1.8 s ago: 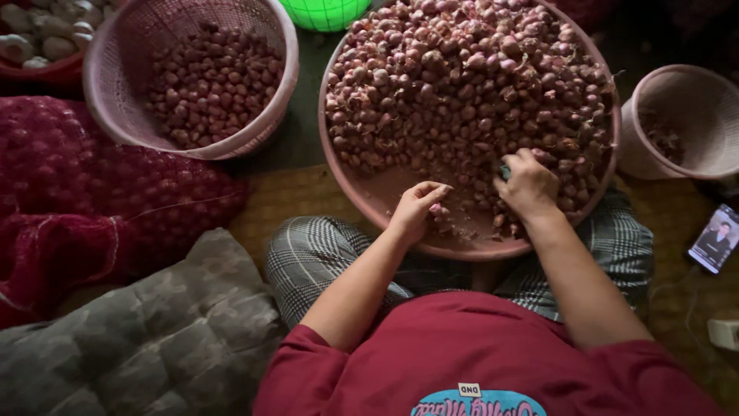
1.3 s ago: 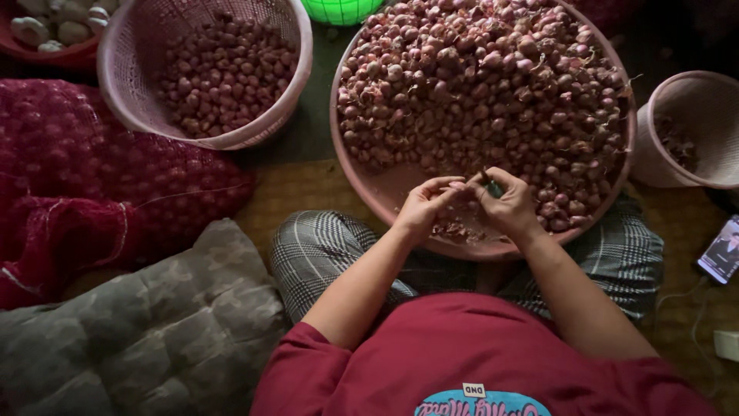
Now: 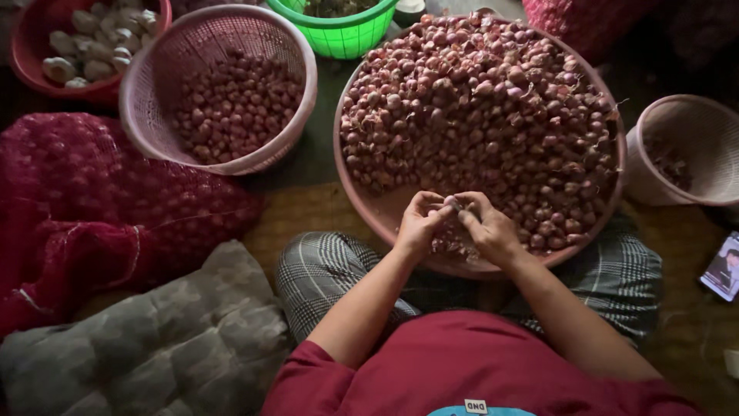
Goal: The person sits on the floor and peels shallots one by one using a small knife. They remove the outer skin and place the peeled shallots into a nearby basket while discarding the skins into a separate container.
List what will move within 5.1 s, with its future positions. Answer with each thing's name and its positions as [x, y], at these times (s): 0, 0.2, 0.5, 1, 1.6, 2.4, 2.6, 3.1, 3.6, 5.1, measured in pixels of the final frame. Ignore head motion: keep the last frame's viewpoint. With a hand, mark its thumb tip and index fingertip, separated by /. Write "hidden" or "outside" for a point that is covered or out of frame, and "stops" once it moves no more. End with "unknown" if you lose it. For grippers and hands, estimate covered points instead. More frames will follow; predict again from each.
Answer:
small knife with teal handle: [466, 210] [467, 208] [466, 210] [474, 217] [486, 213] [489, 207] [507, 199] [473, 225] hidden [518, 219]
left hand: [449, 207]/[442, 198] [448, 206]/[446, 198] [451, 210]/[448, 202] [453, 208]/[455, 201] [445, 206]/[459, 213] [378, 126]/[379, 126] [328, 85]/[309, 67] [452, 231]/[452, 221] [450, 252]/[447, 246] [482, 222]/[484, 207]
right hand: [464, 213]/[461, 199] [464, 211]/[461, 195] [464, 211]/[459, 200] [477, 203]/[467, 197] [472, 213]/[470, 192] [473, 213]/[471, 199] [495, 206]/[493, 195] [469, 234]/[476, 225] [484, 236]/[487, 226] [497, 220]/[497, 223]

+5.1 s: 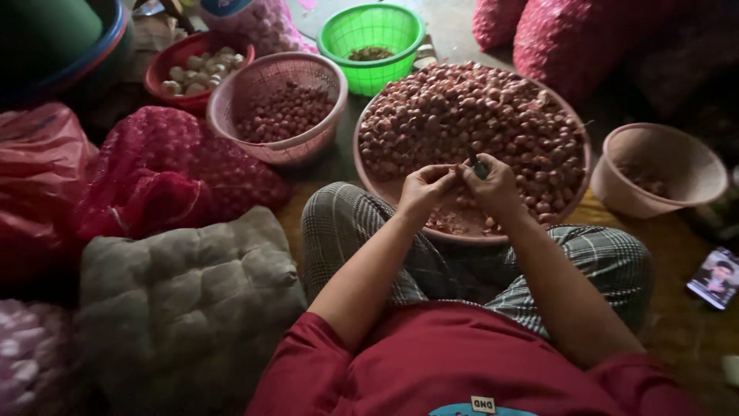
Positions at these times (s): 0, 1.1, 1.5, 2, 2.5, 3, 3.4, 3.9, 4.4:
small knife with teal handle: [478, 166] [455, 182] [460, 178] [459, 173] [491, 167] [476, 174] [481, 175] [467, 172] [466, 175]
left hand: [454, 174]/[457, 167] [436, 174]/[440, 168] [440, 177]/[438, 169] [439, 179]/[440, 170] [454, 196]/[459, 185] [454, 179]/[454, 185] [460, 181]/[458, 178] [449, 171]/[451, 168] [450, 178]/[453, 178]
right hand: [462, 166]/[463, 171] [458, 176]/[448, 166] [460, 173]/[449, 167] [461, 167]/[449, 163] [480, 165]/[477, 160] [463, 178]/[461, 171] [466, 175]/[464, 177] [463, 175]/[455, 164] [461, 178]/[457, 171]

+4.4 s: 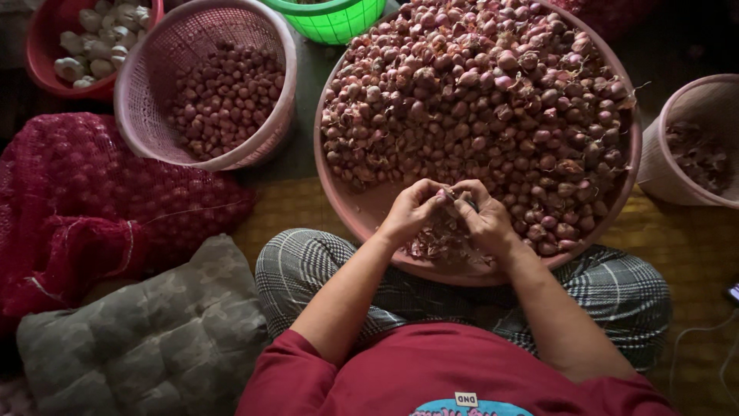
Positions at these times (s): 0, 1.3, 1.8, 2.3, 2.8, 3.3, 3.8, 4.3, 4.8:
small knife with teal handle: [464, 199] [484, 203] [486, 199] [477, 204] [464, 210] [471, 205] [469, 212] [480, 205] [475, 203]
small purple shallot: hidden [453, 210] [458, 209] [444, 204] [448, 198] [444, 195] [446, 199] hidden hidden
left hand: [444, 195]/[448, 192] [448, 208]/[457, 209] [448, 210]/[453, 205] [434, 196]/[440, 196] [438, 198]/[444, 192] [434, 196]/[439, 190] [434, 198]/[440, 197] [406, 172]/[403, 172] [438, 198]/[438, 197]
right hand: [457, 203]/[452, 192] [464, 212]/[468, 184] [466, 205]/[467, 175] [469, 204]/[459, 186] [463, 205]/[451, 195] [470, 199]/[456, 187] [469, 207]/[455, 194] [479, 192]/[467, 182] [455, 211]/[454, 190]

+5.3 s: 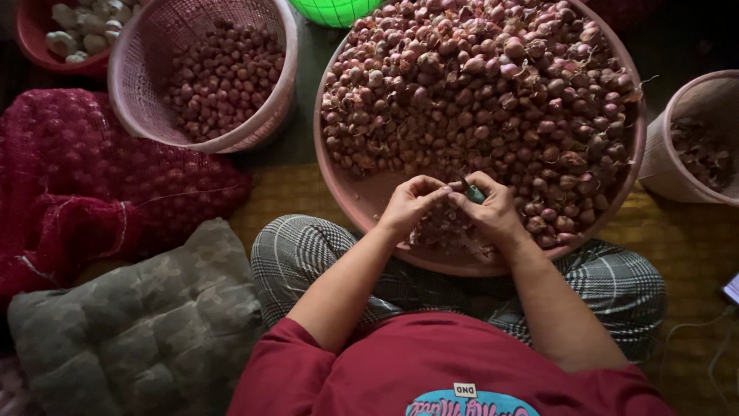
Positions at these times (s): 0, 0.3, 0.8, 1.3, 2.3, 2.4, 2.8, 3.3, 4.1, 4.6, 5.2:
small knife with teal handle: [473, 193] [474, 192] [460, 191] [461, 193] [458, 192] [458, 193] [463, 194] [469, 197] [474, 190] [453, 191] [455, 204]
left hand: [444, 191]/[445, 189] [446, 191]/[446, 190] [442, 189]/[438, 186] [445, 194]/[441, 189] [434, 181]/[430, 179] [434, 183]/[432, 180] [452, 192]/[447, 189] [336, 79]/[283, 44] [446, 195]/[449, 192] [435, 185]/[431, 183] [450, 202]/[441, 196]
right hand: [453, 195]/[454, 189] [456, 195]/[453, 190] [455, 194]/[450, 180] [456, 194]/[451, 188] [459, 190]/[451, 177] [459, 190]/[452, 178] [459, 182]/[459, 182] [468, 178]/[461, 170] [456, 189]/[454, 188] [451, 196]/[446, 183] [452, 190]/[447, 188]

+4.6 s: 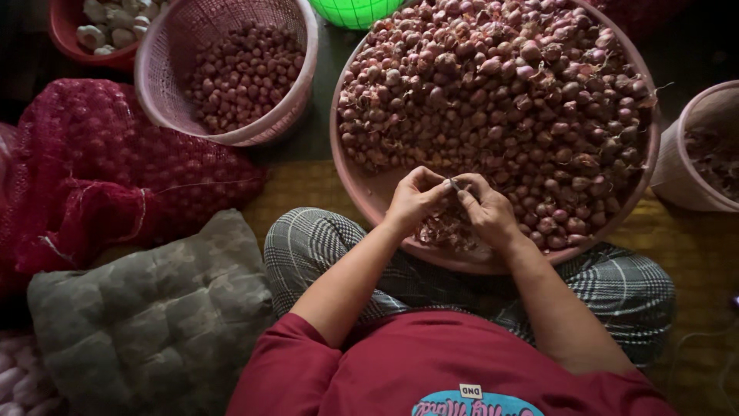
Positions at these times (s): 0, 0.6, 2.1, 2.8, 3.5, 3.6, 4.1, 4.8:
small knife with teal handle: [464, 190] [466, 202] [466, 206] [483, 197] [482, 190] [473, 201] [470, 194] [467, 199]
left hand: [447, 183]/[443, 181] [461, 200]/[452, 194] [446, 190]/[443, 176] [429, 182]/[435, 175] [445, 189]/[446, 178] [442, 186]/[442, 178] [441, 185]/[440, 174] [437, 180]/[440, 174]
right hand: [463, 194]/[457, 181] [464, 188]/[459, 187] [469, 192]/[454, 181] [483, 181]/[471, 175] [466, 192]/[463, 184] [471, 189]/[462, 175] [472, 186]/[463, 176] [471, 188]/[460, 170]

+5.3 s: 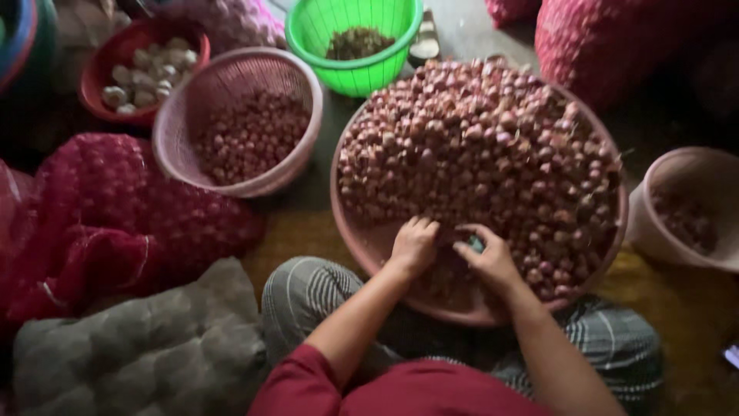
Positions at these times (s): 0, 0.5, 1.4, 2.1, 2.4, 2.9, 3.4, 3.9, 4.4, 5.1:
left hand: [439, 240]/[438, 233] [453, 246]/[451, 243] [440, 237]/[437, 235] [446, 241]/[442, 242] [416, 223]/[433, 231] [424, 209]/[430, 207] [419, 221]/[416, 216] [416, 234]/[422, 229] [443, 244]/[444, 236] [442, 236]/[443, 237]
right hand: [455, 244]/[457, 228] [462, 242]/[463, 243] [458, 246]/[450, 235] [453, 249]/[450, 242] [453, 249]/[453, 232] [470, 235]/[470, 224] [465, 237]/[465, 228] [458, 241]/[459, 232] [464, 241]/[464, 230] [461, 245]/[454, 229]

